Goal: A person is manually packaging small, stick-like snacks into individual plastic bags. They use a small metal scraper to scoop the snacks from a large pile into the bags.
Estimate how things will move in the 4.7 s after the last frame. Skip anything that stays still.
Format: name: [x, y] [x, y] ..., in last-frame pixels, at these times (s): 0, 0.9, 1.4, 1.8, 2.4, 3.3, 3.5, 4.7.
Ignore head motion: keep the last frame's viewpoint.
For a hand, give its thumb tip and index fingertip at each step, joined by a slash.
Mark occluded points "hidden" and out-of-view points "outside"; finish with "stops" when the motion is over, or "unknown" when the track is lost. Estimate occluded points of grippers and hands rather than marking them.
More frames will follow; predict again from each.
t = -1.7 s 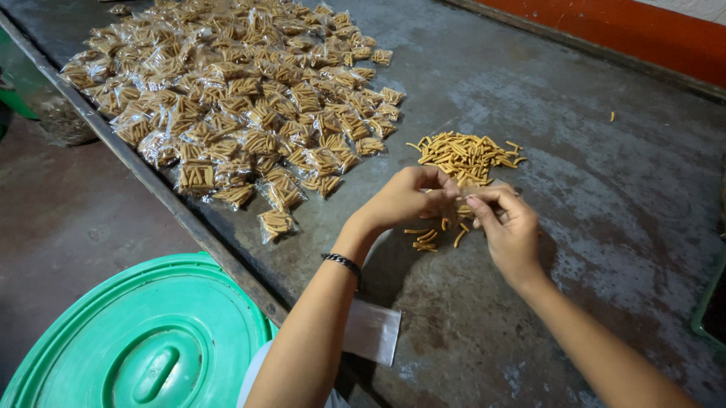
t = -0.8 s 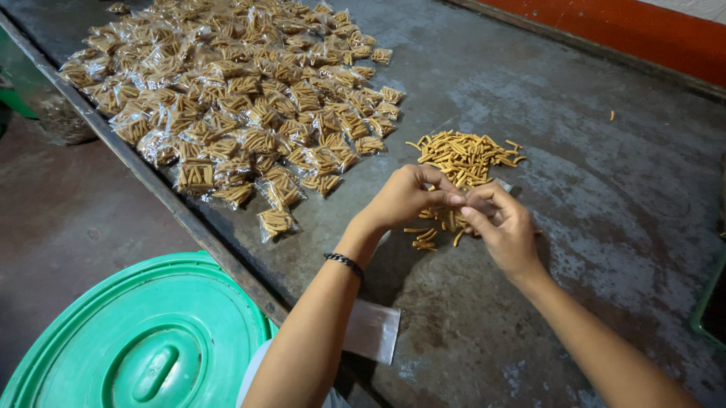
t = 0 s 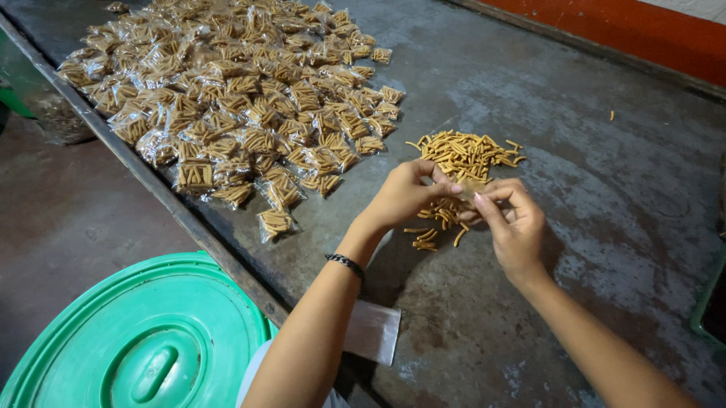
small clear plastic snack bag: [468, 190] [475, 196] [477, 202] [374, 130] hidden hidden hidden hidden
small metal scraper: hidden hidden hidden [501, 188] [502, 189] [492, 206] [500, 197] hidden
small clear plastic snack bag: hidden hidden hidden hidden hidden [419, 154] [396, 162] [467, 184]
left hand: [458, 188]/[448, 188] [466, 189]/[478, 174] [467, 207]/[486, 188] [366, 136]/[366, 123] [352, 171]/[365, 182] [427, 158]/[424, 154] [407, 166]/[400, 165] [460, 170]/[470, 176]
right hand: [472, 195]/[475, 202] [476, 190]/[482, 204] [486, 190]/[481, 184] [473, 200]/[458, 196] [468, 204]/[452, 202] [503, 186]/[495, 179] [535, 211]/[518, 178] [467, 213]/[473, 207]

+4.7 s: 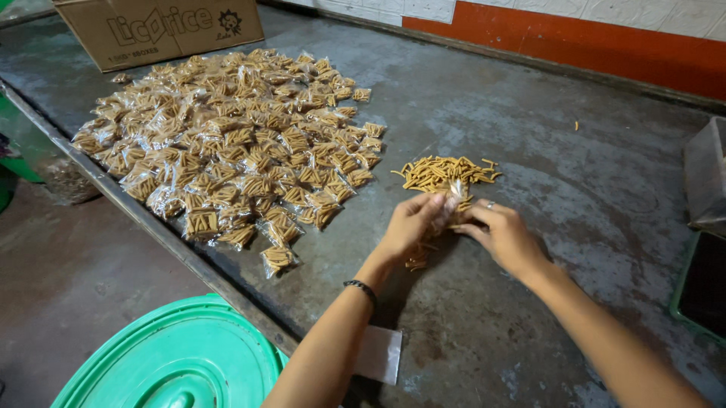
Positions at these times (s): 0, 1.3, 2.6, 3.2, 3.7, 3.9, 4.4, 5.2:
small metal scraper: hidden [450, 214] [467, 202] [472, 205] [468, 222] hidden hidden hidden
small clear plastic snack bag: [449, 204] [433, 237] [436, 210] [440, 224] [443, 220] [442, 223] [448, 232] [443, 228]
left hand: [441, 192]/[451, 197] [441, 226]/[439, 225] [442, 224]/[443, 214] [450, 242]/[448, 230] [446, 239]/[446, 223] [449, 236]/[452, 217] [446, 251]/[451, 213] [449, 244]/[451, 214]
right hand: [452, 230]/[456, 224] [461, 217]/[455, 212] [481, 205]/[481, 200] [463, 215]/[454, 213] [474, 207]/[474, 198] [450, 225]/[452, 209] [467, 214]/[450, 213] [462, 218]/[457, 214]

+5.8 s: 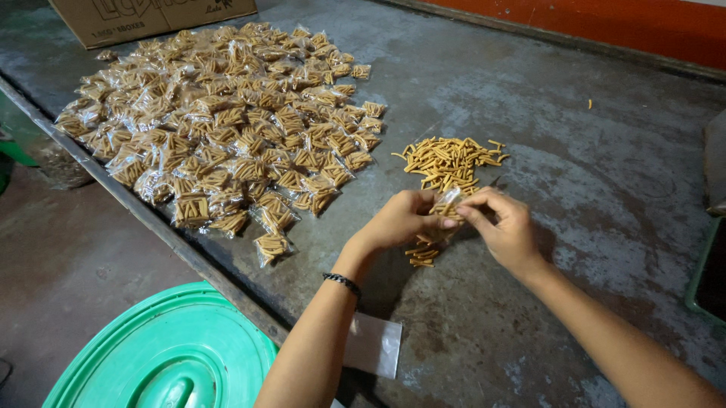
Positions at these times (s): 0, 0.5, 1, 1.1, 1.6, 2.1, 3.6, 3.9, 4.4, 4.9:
small clear plastic snack bag: [447, 207] [447, 212] [445, 209] [444, 209] [454, 197] [451, 211] [455, 210] [455, 208] [454, 199] [462, 189]
left hand: [454, 227]/[451, 217] [451, 221]/[452, 220] [442, 218]/[445, 210] [441, 214]/[446, 208] [446, 210]/[446, 201] [463, 231]/[460, 213] [458, 229]/[456, 215] [460, 221]/[454, 213] [447, 201]/[443, 194] [452, 193]/[443, 189]
right hand: [459, 205]/[460, 207] [457, 206]/[453, 200] [459, 202]/[459, 200] [455, 203]/[451, 201] [484, 186]/[485, 180] [463, 201]/[462, 202] [464, 198]/[463, 202] [462, 200]/[462, 201] [467, 197]/[466, 198] [475, 193]/[478, 209]

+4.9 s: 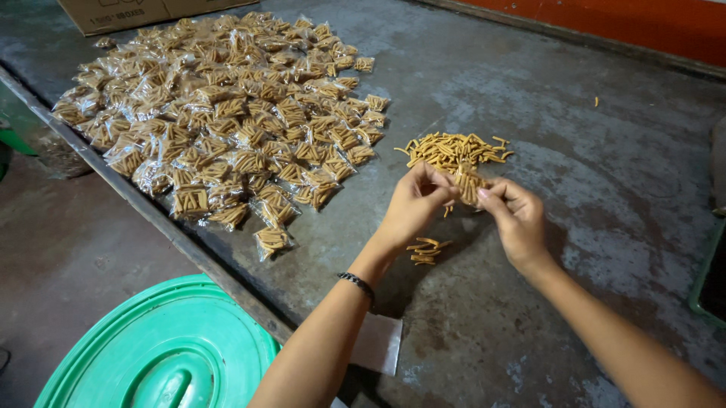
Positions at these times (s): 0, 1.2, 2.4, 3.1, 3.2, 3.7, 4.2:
small metal scraper: hidden [492, 186] [486, 203] [518, 169] [500, 176] [486, 187] [521, 169]
small clear plastic snack bag: [467, 186] [419, 162] hidden hidden hidden hidden hidden
small clear plastic snack bag: hidden hidden [358, 333] [353, 290] [364, 278] [408, 162] [428, 159]
left hand: [457, 190]/[448, 185] [423, 158]/[418, 150] [369, 325]/[367, 311] [349, 286]/[339, 299] [355, 272]/[360, 277] [401, 163]/[395, 167] [419, 161]/[421, 165]
right hand: [481, 190]/[483, 207] [486, 192]/[493, 209] [493, 176]/[497, 189] [540, 175]/[538, 174] [523, 186]/[518, 181] [505, 189]/[504, 184] [533, 169]/[536, 166]

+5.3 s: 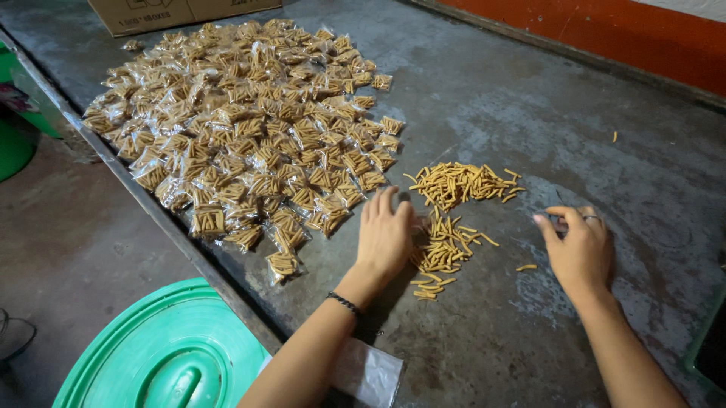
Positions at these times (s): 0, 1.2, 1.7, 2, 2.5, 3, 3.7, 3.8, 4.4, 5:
small metal scraper: [551, 220] [442, 262] [446, 262] [493, 212] [464, 245] [479, 238] [500, 232] [492, 233] [456, 264] [490, 242]
small clear plastic snack bag: [417, 224] [450, 225] [435, 220] [434, 240] [457, 244] [460, 250] [444, 244] [440, 239] [440, 237] [433, 226]
left hand: [412, 219]/[405, 220] [444, 218]/[452, 228] [433, 220]/[433, 216] [434, 223]/[436, 235] [451, 246]/[459, 242] [461, 259]/[471, 241] [453, 250]/[457, 241] [451, 243]/[454, 237] [453, 239]/[454, 227] [440, 234]/[446, 223]
right hand: [539, 218]/[549, 214] [468, 260]/[461, 254] [474, 262]/[469, 261] [525, 216]/[524, 210] [488, 235]/[473, 234] [491, 239]/[476, 234] [515, 253]/[519, 241] [511, 251]/[515, 241] [483, 268]/[475, 267] [516, 238]/[507, 231]

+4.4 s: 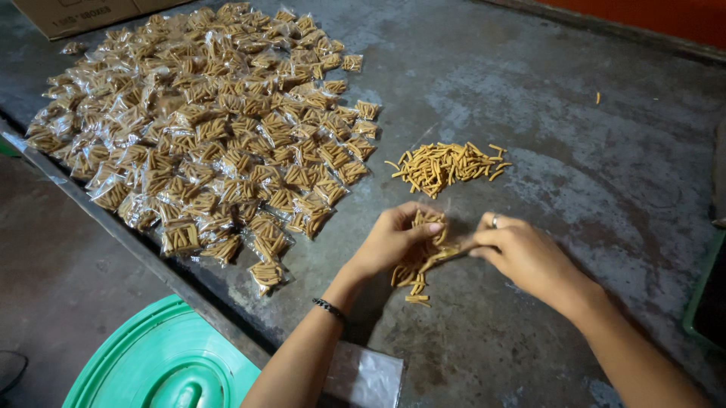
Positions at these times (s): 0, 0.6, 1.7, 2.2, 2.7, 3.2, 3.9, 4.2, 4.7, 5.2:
small metal scraper: [448, 254] [482, 226] [491, 204] [500, 199] stops
small clear plastic snack bag: [429, 226] [421, 215] [446, 238] [452, 248] [450, 251] [455, 240] [460, 248] [463, 251] [464, 252] [462, 214]
left hand: [442, 226]/[443, 214] [429, 223]/[434, 210] [446, 249]/[454, 239] [456, 257]/[463, 245] [455, 258]/[462, 245] [458, 253]/[468, 232] [473, 269]/[474, 241] [476, 265]/[481, 235] [466, 251]/[466, 239] [452, 230]/[445, 220]
right hand: [476, 254]/[468, 254] [508, 219]/[498, 212] [519, 197]/[511, 193] [465, 239]/[454, 222] [469, 253]/[462, 244] [480, 243]/[474, 228] [462, 237]/[462, 231] [468, 236]/[470, 233] [474, 231]/[469, 222] [467, 230]/[477, 228]

